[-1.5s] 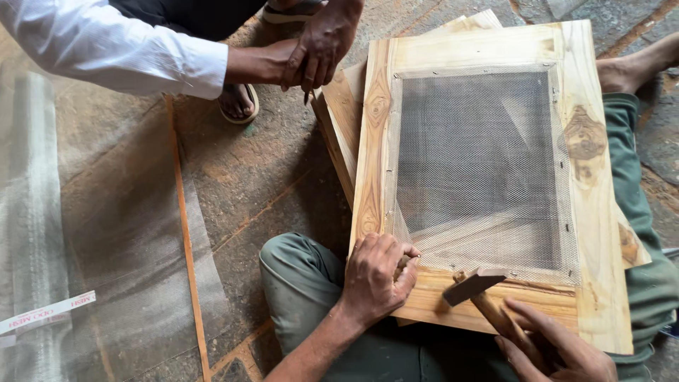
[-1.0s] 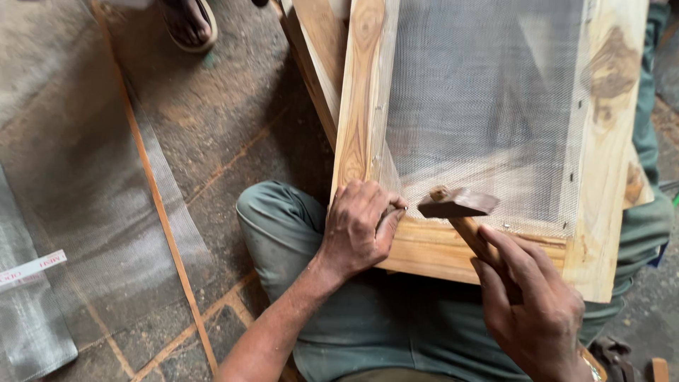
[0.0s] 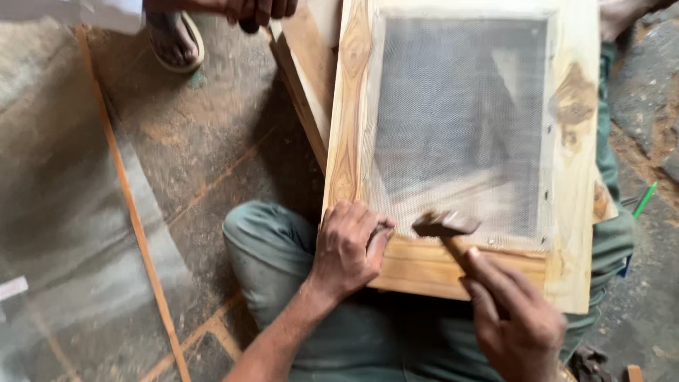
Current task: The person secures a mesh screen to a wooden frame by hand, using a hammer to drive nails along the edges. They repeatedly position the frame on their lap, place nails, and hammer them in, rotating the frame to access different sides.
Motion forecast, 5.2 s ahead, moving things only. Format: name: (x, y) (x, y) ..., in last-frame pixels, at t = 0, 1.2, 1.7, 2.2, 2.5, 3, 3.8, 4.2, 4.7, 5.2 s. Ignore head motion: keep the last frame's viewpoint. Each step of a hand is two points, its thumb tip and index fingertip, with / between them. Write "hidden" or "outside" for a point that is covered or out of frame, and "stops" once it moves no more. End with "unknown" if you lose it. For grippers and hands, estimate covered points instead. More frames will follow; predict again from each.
wooden frame with mesh screen: (463, 129) (460, 138) (463, 137) (463, 137) (461, 136) (457, 135) (476, 130) (478, 126) (478, 122) (488, 123)
hammer with wooden handle: (477, 274) (402, 244) (401, 248) (401, 257) (376, 262) (369, 271) (459, 377) outside stops
small metal nail: hidden hidden hidden hidden hidden hidden hidden hidden (543, 314) (508, 337)
left hand: (391, 229)/(388, 224) (357, 231)/(359, 217) (352, 227)/(356, 215) (350, 225)/(354, 213) (347, 226)/(350, 213) (345, 225)/(347, 211) (354, 214)/(331, 185) (358, 210)/(341, 184) (360, 209)/(340, 183) (495, 340)/(502, 327)
right hand: (467, 274)/(476, 251) (460, 269)/(465, 244) (463, 267)/(466, 241) (463, 267)/(462, 249) (459, 261)/(455, 248) (459, 267)/(439, 249) outside/(439, 367) (542, 327)/(563, 319) (551, 331)/(559, 318) (515, 348)/(524, 333)

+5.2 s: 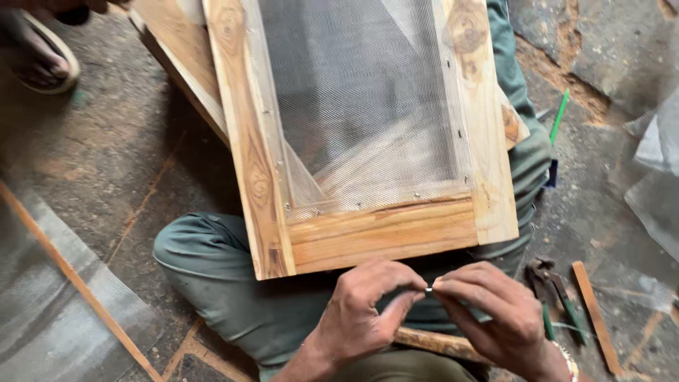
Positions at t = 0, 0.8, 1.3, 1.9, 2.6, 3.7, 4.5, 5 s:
wooden frame with mesh screen: (359, 93) (370, 102) (368, 106) (364, 86) (355, 108) (332, 140) (335, 145) (338, 141)
small metal nail: (429, 290) hidden hidden hidden hidden (388, 202) stops
left hand: (416, 297)/(417, 283) (280, 247)/(281, 232) (276, 239)/(273, 228) (246, 213)/(244, 200) (209, 153)/(210, 142) (383, 208)/(383, 199) stops
right hand: (441, 297)/(442, 282) (354, 213)/(350, 134) (419, 89)/(460, 22) (487, 24)/(510, 41) (499, 18)/(524, 1) (488, 200)/(514, 186) (487, 204)/(515, 189) (435, 308)/(430, 296)

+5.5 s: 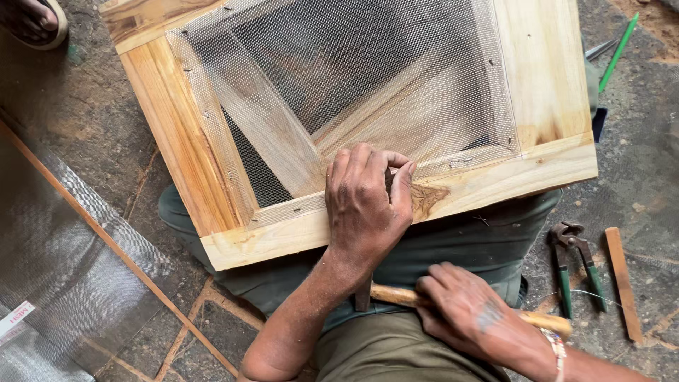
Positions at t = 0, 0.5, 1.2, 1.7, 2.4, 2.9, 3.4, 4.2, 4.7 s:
wooden frame with mesh screen: (345, 85) (333, 77) (330, 74) (331, 76) (331, 78) (334, 79) (332, 79) (324, 68) (326, 69)
hammer with wooden handle: (451, 307) (549, 204) (487, 110) (480, 122) (482, 118) (484, 122) (489, 119) (493, 172) (504, 199)
small metal nail: (415, 163) (410, 158) (397, 156) (396, 162) (397, 162) (399, 167) (395, 161) hidden hidden
left hand: (411, 167)/(401, 168) (407, 163)/(398, 168) (400, 162)/(387, 177) (399, 165)/(386, 178) (396, 166)/(386, 179) (397, 168)/(388, 182) (397, 172)/(389, 162) stops
right hand: (423, 310)/(427, 294) (557, 226)/(538, 190) (505, 122)/(475, 105) (494, 128)/(472, 111) (501, 122)/(477, 107) (502, 120)/(472, 107) (512, 122)/(486, 110) (503, 177)/(494, 156) (511, 200)/(492, 187)

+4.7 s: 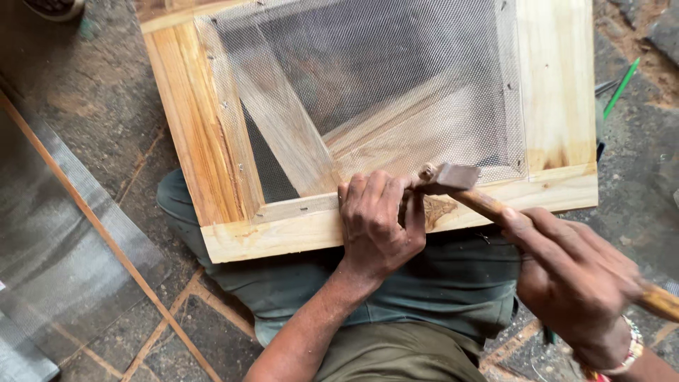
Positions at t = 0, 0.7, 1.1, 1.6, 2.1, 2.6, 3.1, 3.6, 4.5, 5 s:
wooden frame with mesh screen: (366, 87) (368, 93) (363, 92) (363, 87) (360, 99) (359, 101) (365, 102) (375, 100) stops
hammer with wooden handle: (525, 225) (530, 218) (535, 227) (560, 222) (560, 222) (542, 225) (540, 231) (483, 327) (471, 318) (471, 318)
small metal nail: hidden (423, 184) (419, 191) (419, 191) (419, 191) (420, 188) (418, 185) (494, 231) hidden hidden
left hand: (418, 190)/(412, 183) (420, 192)/(414, 186) (425, 244)/(397, 202) (399, 235)/(401, 204) (420, 225)/(408, 191) (417, 192)/(411, 190) (415, 188)/(413, 184) (485, 230)/(489, 221) (470, 267)/(471, 258) (482, 275)/(500, 259)
right hand: (528, 227)/(512, 213) (528, 221)/(534, 207) (531, 236)/(553, 211) (543, 231)/(541, 215) (557, 239)/(574, 217) (537, 231)/(551, 205) (539, 242)/(557, 218) (448, 327)/(444, 304) (544, 264)/(552, 256) (495, 276)/(506, 263)

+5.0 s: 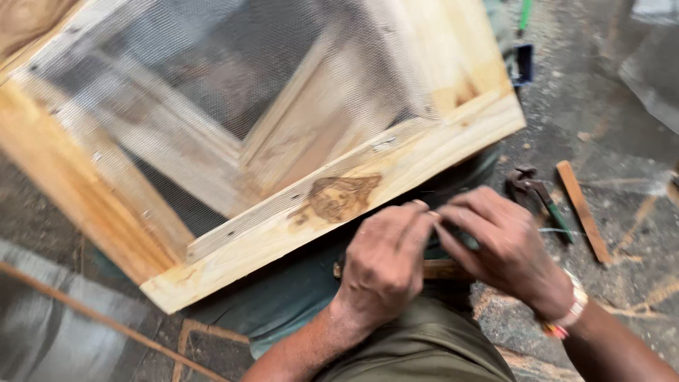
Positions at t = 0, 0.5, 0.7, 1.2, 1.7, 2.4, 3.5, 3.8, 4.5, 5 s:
wooden frame with mesh screen: (233, 93) (233, 93) (233, 93) (243, 90) (241, 94) (236, 90) (236, 86) (234, 94) (233, 84) (230, 74)
hammer with wooden handle: (435, 270) (435, 270) (435, 265) (435, 268) (434, 268) (456, 274) (455, 175) (474, 168) (426, 195) (465, 153)
small metal nail: (433, 213) (314, 182) (308, 158) (318, 158) (320, 159) (322, 160) (317, 167) (316, 176) stops
left hand: (415, 233)/(424, 212) (322, 194)/(320, 176) (315, 166)/(311, 155) (324, 161)/(320, 156) (323, 162)/(320, 159) (328, 162)/(322, 161) (328, 171)/(322, 168) (344, 202)/(313, 185) (357, 214)/(319, 204) (362, 211)/(324, 220)
right hand: (440, 225)/(445, 210) (419, 265)/(422, 241) (424, 286)/(428, 257) (426, 285)/(425, 256) (432, 286)/(425, 255) (443, 292)/(442, 264) (454, 193)/(460, 163) (470, 189)/(486, 158) (458, 212)/(452, 178) (471, 190)/(461, 148)

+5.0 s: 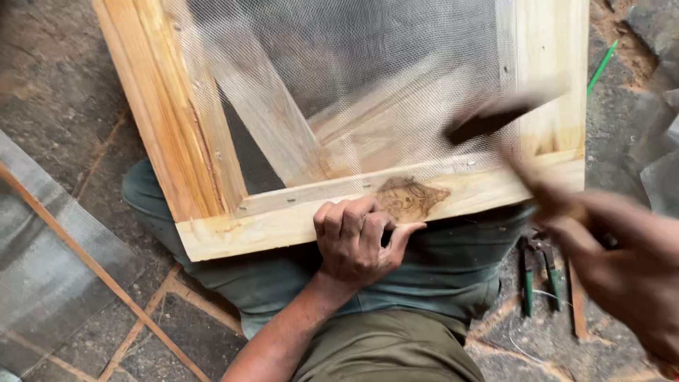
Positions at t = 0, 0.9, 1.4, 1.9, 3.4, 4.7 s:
wooden frame with mesh screen: (345, 64) (348, 69) (344, 67) (355, 75) (403, 49) (326, 98)
hammer with wooden handle: (552, 196) (516, 226) (503, 235) (452, 315) (458, 359) (458, 359)
left hand: (418, 224)/(385, 223) (421, 223)/(386, 222) (420, 222)/(387, 215) (180, 176)/(131, 155) (344, 279)/(326, 286) (141, 214)/(134, 218)
right hand: (533, 231)/(534, 192) (517, 225)/(514, 215) (520, 234)/(509, 223) (446, 316)/(441, 291) (560, 59)/(592, 41) (640, 116)/(623, 85)

